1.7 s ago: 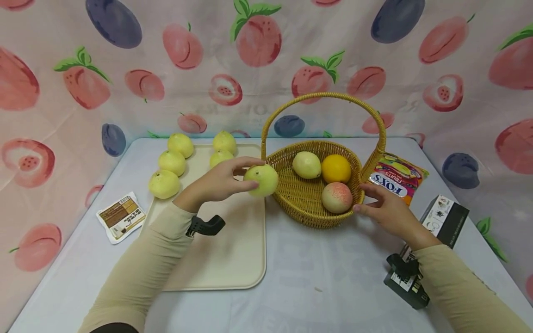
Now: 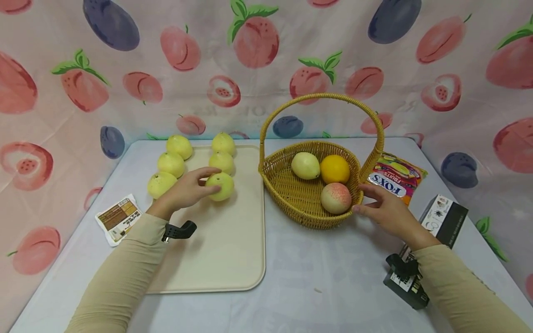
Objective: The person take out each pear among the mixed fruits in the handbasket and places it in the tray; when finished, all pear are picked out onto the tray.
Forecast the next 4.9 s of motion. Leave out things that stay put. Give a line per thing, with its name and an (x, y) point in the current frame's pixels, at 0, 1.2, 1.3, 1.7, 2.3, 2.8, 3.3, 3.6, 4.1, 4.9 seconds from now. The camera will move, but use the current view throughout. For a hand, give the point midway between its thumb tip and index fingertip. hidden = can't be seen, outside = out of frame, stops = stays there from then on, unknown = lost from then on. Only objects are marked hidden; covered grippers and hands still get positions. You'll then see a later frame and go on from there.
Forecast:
left hand: (223, 179) (220, 176) (219, 173) (223, 164) (265, 177) (302, 177) (314, 171) (313, 168) (316, 170) (314, 174)

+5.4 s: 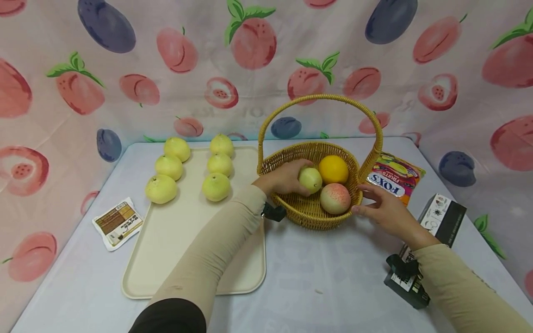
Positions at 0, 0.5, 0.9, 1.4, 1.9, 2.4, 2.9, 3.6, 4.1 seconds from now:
yellow-green pear: (310, 179) (310, 183) (310, 181) (307, 180) (278, 188) (238, 188) (204, 185) (186, 185) (187, 194)
left hand: (313, 179) (313, 183) (314, 180) (311, 178) (282, 185) (239, 186) (205, 182) (186, 180) (187, 189)

